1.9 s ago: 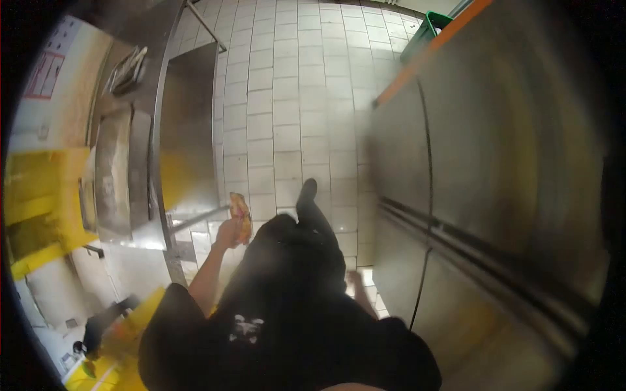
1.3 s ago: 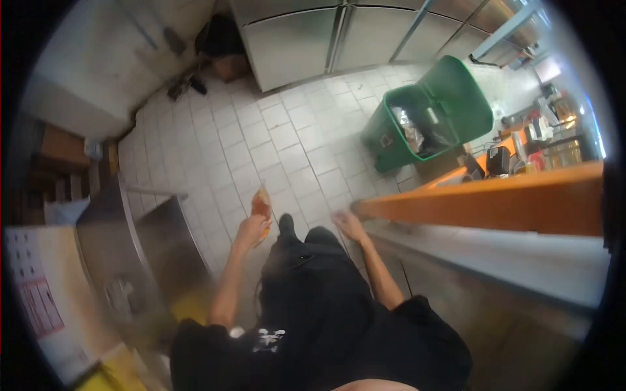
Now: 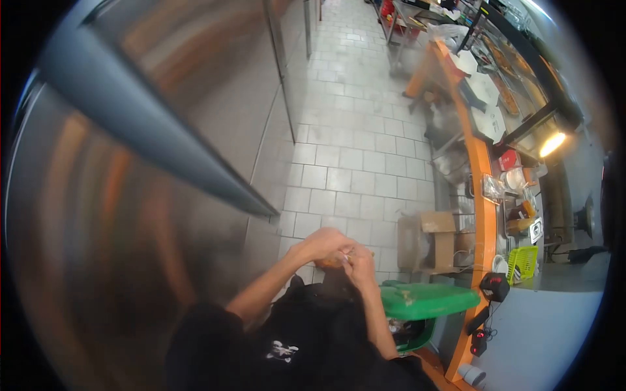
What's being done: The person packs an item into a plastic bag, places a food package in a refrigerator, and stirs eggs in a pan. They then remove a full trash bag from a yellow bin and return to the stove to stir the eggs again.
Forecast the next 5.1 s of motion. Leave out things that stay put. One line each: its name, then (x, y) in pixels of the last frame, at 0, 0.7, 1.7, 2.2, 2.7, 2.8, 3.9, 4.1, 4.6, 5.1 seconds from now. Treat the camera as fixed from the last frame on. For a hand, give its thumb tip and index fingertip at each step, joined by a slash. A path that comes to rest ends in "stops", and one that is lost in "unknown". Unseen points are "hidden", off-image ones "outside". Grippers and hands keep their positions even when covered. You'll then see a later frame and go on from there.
red and gold food packet: (333, 259) (372, 93) (362, 51) (196, 39) (167, 55) (188, 15) hidden hidden hidden hidden
stainless steel refrigerator door: (191, 73) (191, 73) (337, 173) (286, 245) (294, 250) (315, 215) (207, 118) (207, 118) hidden hidden
left hand: (345, 261)/(341, 248) (299, 26)/(278, 21) (423, 89)/(410, 104) (429, 159)/(421, 189) (436, 169)/(423, 194) (427, 122)/(418, 150) (369, 191)/(365, 200) (363, 264)/(360, 270) outside outside
right hand: (343, 259)/(344, 251) (379, 93)/(376, 89) (361, 46)/(358, 47) (181, 20)/(183, 22) (147, 39)/(149, 34) (192, 17)/(188, 10) (314, 149)/(310, 152) (301, 203)/(303, 202) outside unknown

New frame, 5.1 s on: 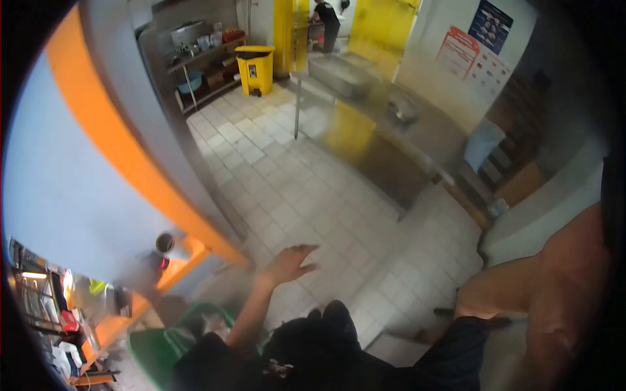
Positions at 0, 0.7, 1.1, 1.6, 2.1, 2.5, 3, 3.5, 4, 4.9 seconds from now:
left hand: (317, 267)/(316, 248) (261, 167)/(262, 171) (238, 131)/(239, 135) (202, 104)/(203, 112) (175, 109)/(175, 113) (136, 69)/(137, 69) (140, 64)/(143, 65) stops
right hand: (575, 206)/(579, 148) (351, 4)/outside (249, 53)/(251, 50) (252, 111)/(254, 113) (174, 63)/(175, 64) (139, 68)/(142, 70) (147, 54)/(148, 55) (143, 59)/(144, 60) (147, 51)/(148, 51) (150, 50)/(150, 50)

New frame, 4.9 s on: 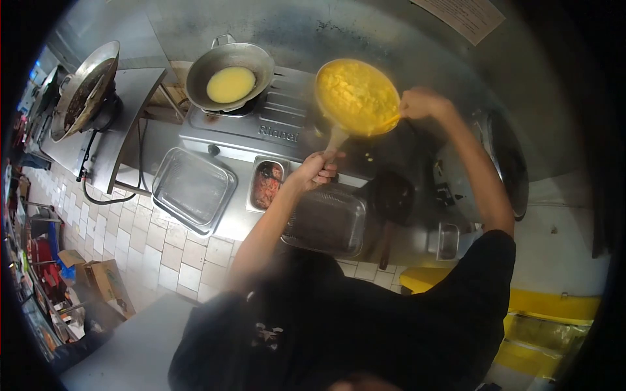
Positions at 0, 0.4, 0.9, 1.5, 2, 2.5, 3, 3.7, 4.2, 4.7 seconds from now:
yellow-orange spatula: (387, 121) (379, 89) (396, 122) (386, 71) (361, 74) (395, 73) (355, 53) (364, 91) (353, 63) (362, 74)
right hand: (408, 115)/(408, 113) (401, 79)/(403, 79) (419, 108)/(419, 102) (398, 58)/(398, 56) (382, 69)/(378, 68) (426, 73)/(420, 70) (362, 34)/(364, 37) (384, 83)/(382, 84) (374, 51)/(376, 51) (326, 81)/(326, 79)

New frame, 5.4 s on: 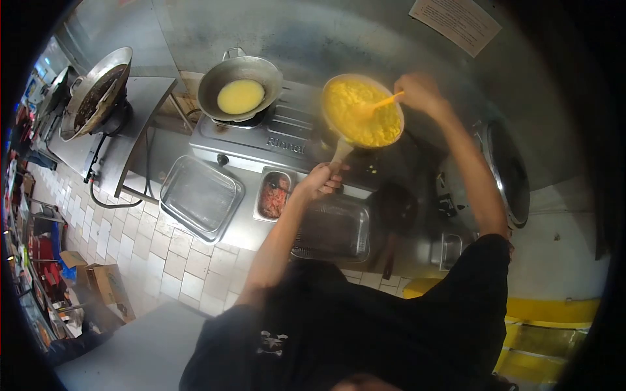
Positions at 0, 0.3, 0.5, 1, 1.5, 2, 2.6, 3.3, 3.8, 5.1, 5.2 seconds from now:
yellow-orange spatula: (379, 104) (370, 105) (365, 106) (394, 105) (376, 107) (386, 110) (383, 107) (401, 132) (389, 100) (373, 99) (372, 99)
right hand: (401, 99)/(402, 95) (368, 123)/(370, 123) (381, 102)/(381, 103) (416, 101)/(417, 98) (395, 106)/(396, 104) (406, 107)/(407, 106) (405, 101)/(406, 102) (417, 122)/(415, 119) (410, 95)/(411, 92) (376, 105)/(377, 107) (390, 97)/(391, 98)

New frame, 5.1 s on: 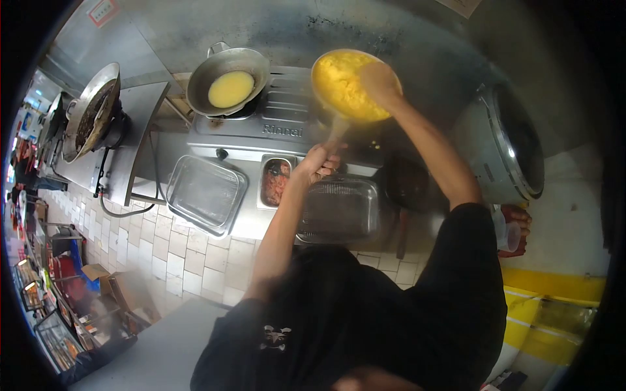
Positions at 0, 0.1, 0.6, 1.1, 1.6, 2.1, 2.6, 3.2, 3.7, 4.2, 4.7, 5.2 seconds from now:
yellow-orange spatula: (363, 71) (362, 71) (352, 100) (375, 87) (376, 88) (390, 99) (377, 76) (379, 80) (379, 89) (393, 82) (384, 81) (376, 88)
right hand: (367, 77)/(369, 79) (381, 67)/(383, 68) (368, 99)/(370, 98) (399, 83)/(400, 83) (392, 81)/(391, 78) (409, 87)/(409, 81) (402, 66)/(401, 63) (399, 74)/(398, 72) (400, 81)/(399, 80) (403, 69)/(404, 66) (390, 85)/(386, 81) (401, 91)/(393, 84)

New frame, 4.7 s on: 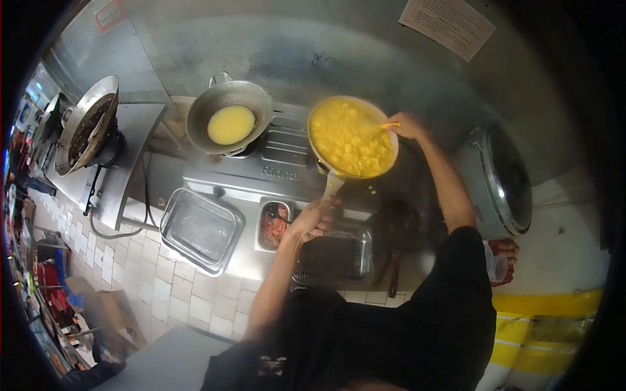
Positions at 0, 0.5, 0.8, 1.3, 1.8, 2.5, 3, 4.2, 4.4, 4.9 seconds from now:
yellow-orange spatula: (384, 126) (379, 139) (379, 143) (375, 139) (368, 147) (360, 137) (368, 138) (380, 163) (372, 144) hidden
right hand: (390, 131)/(386, 127) (403, 142)/(396, 135) (408, 147)/(397, 139) (395, 146)/(391, 139) (392, 148)/(392, 147) (391, 137)/(392, 135) (391, 136)/(393, 135) (392, 156)/(393, 154) (394, 139)/(396, 138) (350, 142)/(352, 142)

